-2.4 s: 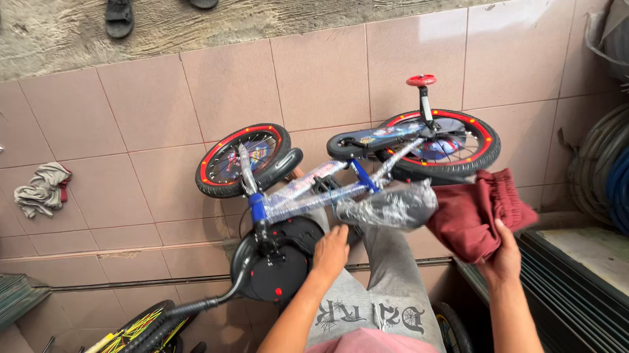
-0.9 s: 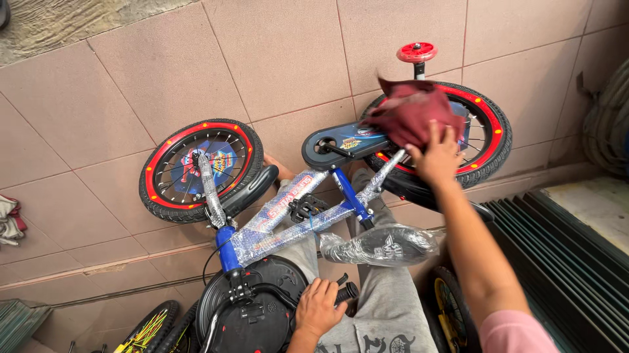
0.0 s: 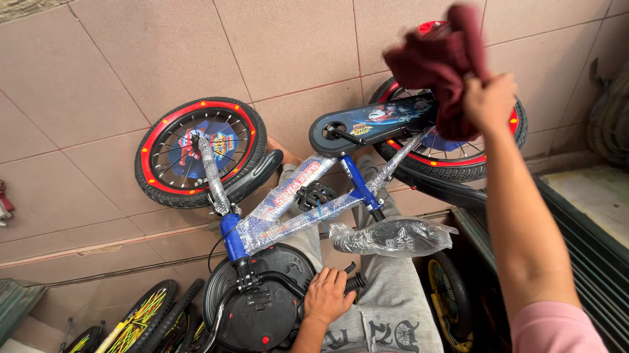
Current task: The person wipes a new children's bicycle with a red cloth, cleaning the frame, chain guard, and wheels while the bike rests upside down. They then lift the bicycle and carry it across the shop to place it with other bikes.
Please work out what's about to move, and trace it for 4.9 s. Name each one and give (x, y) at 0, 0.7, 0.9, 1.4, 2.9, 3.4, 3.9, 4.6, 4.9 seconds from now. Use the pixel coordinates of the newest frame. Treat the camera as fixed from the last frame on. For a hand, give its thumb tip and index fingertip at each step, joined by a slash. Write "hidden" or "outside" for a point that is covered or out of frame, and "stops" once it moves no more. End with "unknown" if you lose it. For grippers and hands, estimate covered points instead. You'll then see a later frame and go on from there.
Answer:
dark red cloth: (442, 69) (452, 89) (428, 97) (389, 80) (385, 94) (388, 96) (388, 102) (389, 97) (379, 94)
right hand: (470, 71)/(483, 73) (428, 132)/(448, 125) (479, 97)/(465, 97) (405, 136)/(414, 128) (382, 147)/(387, 143) (403, 141)/(412, 135) (411, 142)/(413, 139) (375, 149)/(398, 126) (370, 147)/(383, 114)

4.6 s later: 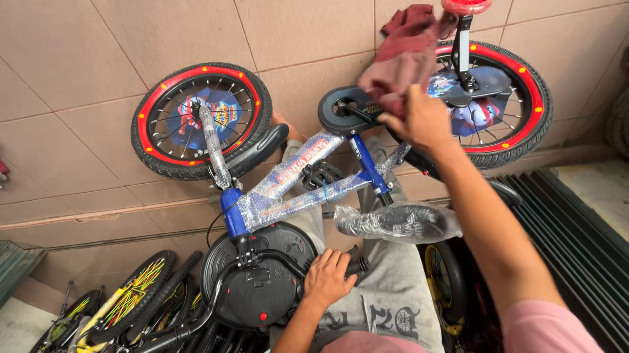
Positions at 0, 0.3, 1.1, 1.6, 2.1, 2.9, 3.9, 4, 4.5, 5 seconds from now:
blue children's bicycle with red rims: (318, 174) (321, 172) (326, 171) (328, 171) (329, 169) (329, 173) (336, 179) (335, 182) (328, 185) (324, 185)
dark red cloth: (403, 61) (392, 57) (434, 49) (411, 58) (263, 68) (298, 66) (338, 76) (338, 78) (402, 61) (456, 53)
left hand: (354, 277)/(347, 259) (355, 276)/(347, 259) (363, 273)/(354, 258) (367, 275)/(358, 260) (368, 277)/(360, 260) (373, 277)/(366, 266) (371, 285)/(368, 275) (372, 290)/(366, 275) (361, 299)/(357, 277) (357, 298)/(349, 277)
right hand: (384, 119)/(411, 94) (378, 117)/(395, 81) (449, 110)/(447, 98) (373, 136)/(378, 133) (336, 91)/(323, 82) (258, 101)/(251, 84) (339, 138)/(334, 124) (331, 128)/(327, 118) (430, 89)/(435, 83) (518, 54)/(526, 49)

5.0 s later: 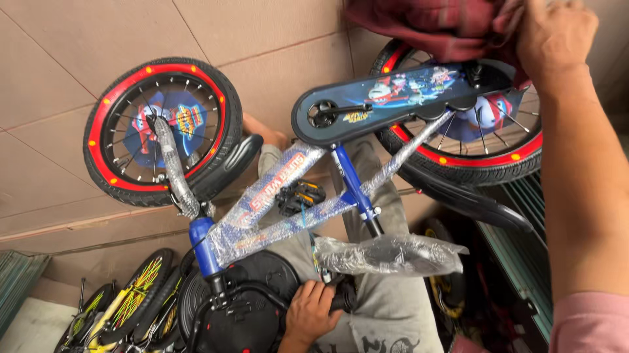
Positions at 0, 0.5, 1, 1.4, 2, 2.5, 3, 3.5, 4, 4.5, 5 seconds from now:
blue children's bicycle with red rims: (300, 191) (294, 188) (288, 184) (287, 186) (284, 189) (285, 189) (291, 187) (293, 188) (303, 184) stops
dark red cloth: (442, 24) (371, 34) (586, 54) (541, 40) (522, 55) (509, 66) (614, 73) (516, 73) (465, 126) (456, 84) (480, 77)
left hand: (341, 312)/(331, 292) (330, 304)/(321, 288) (324, 299)/(317, 283) (319, 299)/(313, 283) (319, 307)/(311, 289) (322, 308)/(314, 290) (326, 305)/(318, 285) (329, 308)/(321, 291) (337, 299)/(329, 285) (345, 293)/(336, 278) (342, 294)/(334, 279)
right hand: (520, 23)/(531, 15) (362, 83)/(364, 75) (610, 80)/(620, 68) (517, 66)/(528, 61) unknown

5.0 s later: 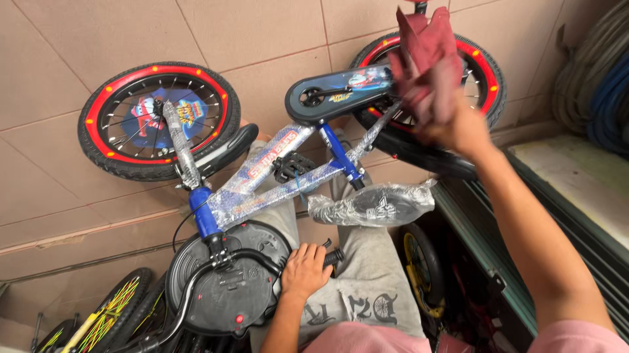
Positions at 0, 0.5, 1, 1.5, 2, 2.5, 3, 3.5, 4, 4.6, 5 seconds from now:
blue children's bicycle with red rims: (291, 165) (293, 164) (295, 164) (294, 162) (293, 164) (293, 161) (290, 161) (315, 101) (304, 12) (295, 2) (294, 23)
dark red cloth: (428, 64) (413, 76) (413, 72) (418, 54) (410, 64) (442, 60) (461, 199) (368, 187) (370, 188) (501, 80) (398, 81)
left hand: (331, 267)/(323, 253) (332, 265)/(323, 252) (335, 265)/(326, 250) (331, 264)/(322, 250) (332, 264)/(321, 250) (331, 262)/(322, 248) (326, 259)/(330, 234) (294, 138)/(289, 119) outside outside outside
right hand: (417, 132)/(441, 102) (392, 152)/(400, 121) (385, 149)/(401, 116) (425, 85)/(442, 80) (378, 141)/(395, 101) (483, 98)/(500, 87) (452, 195)/(479, 183) (362, 195)/(376, 170) (380, 190)/(383, 186) (524, 69)/(522, 74) (355, 96)/(379, 74)

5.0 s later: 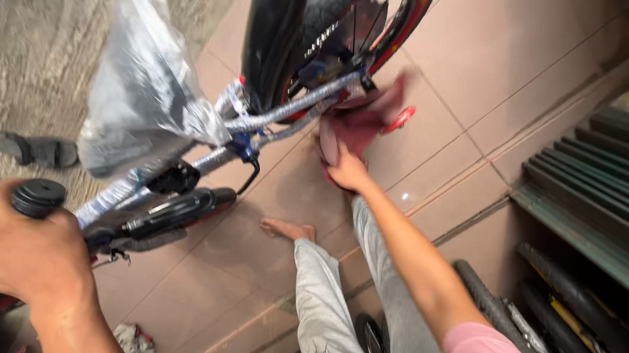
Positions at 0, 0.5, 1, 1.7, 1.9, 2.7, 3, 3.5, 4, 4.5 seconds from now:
blue children's bicycle with red rims: (201, 162) (198, 166) (194, 166) (191, 167) (187, 168) (183, 172) (181, 173) (171, 172) (145, 184) (137, 206)
dark red cloth: (362, 123) (349, 62) (461, 44) (363, 108) (357, 123) (312, 146) (305, 138) (317, 115) (308, 204) (171, 296)
left hand: (49, 224)/(43, 202) (50, 228)/(40, 214) (51, 219)/(40, 204) (50, 221)/(45, 206) (53, 212)/(40, 200) (56, 211)/(44, 200) (50, 209)/(39, 199) (65, 203)/(42, 191) (93, 201)/(53, 186) (125, 201)/(73, 192)
right hand: (323, 163)/(339, 127) (351, 84)/(374, 38) (427, 58)/(457, 17) (314, 164)/(317, 137) (318, 139)/(297, 117) (374, 109)/(384, 90) (341, 131)/(351, 106) (275, 132)/(290, 99) (332, 161)/(331, 160) (175, 298)/(179, 292)

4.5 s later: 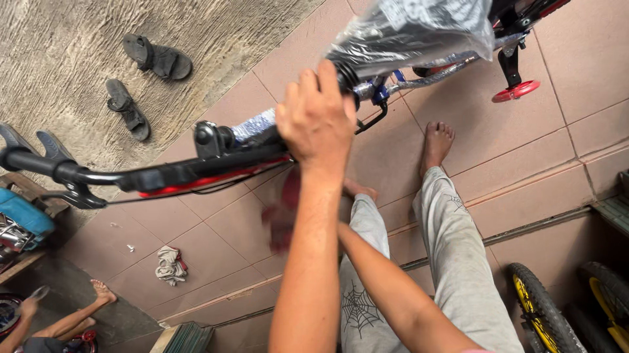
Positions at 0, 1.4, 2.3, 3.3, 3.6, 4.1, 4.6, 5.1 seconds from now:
blue children's bicycle with red rims: (359, 96) (409, 207) (387, 217) (415, 204) (442, 202) (435, 201) (426, 196) (452, 188)
dark red cloth: (283, 211) (540, 188) (344, 167) (370, 166) (374, 176) (375, 170) (372, 172) (385, 173)
left hand: (342, 93)/(325, 69) (462, 294)/(471, 283) (295, 238)/(305, 243) (328, 237)/(332, 237) (345, 243)/(367, 239) (324, 231)/(333, 237) (318, 235)/(329, 237) (382, 242)/(389, 243)
right hand: (290, 212)/(287, 211) (521, 171)/(513, 165) (337, 189)/(338, 184) (370, 193)/(376, 191) (371, 201)/(380, 199) (377, 200)/(384, 199) (374, 194)/(381, 195) (390, 197)/(397, 192)

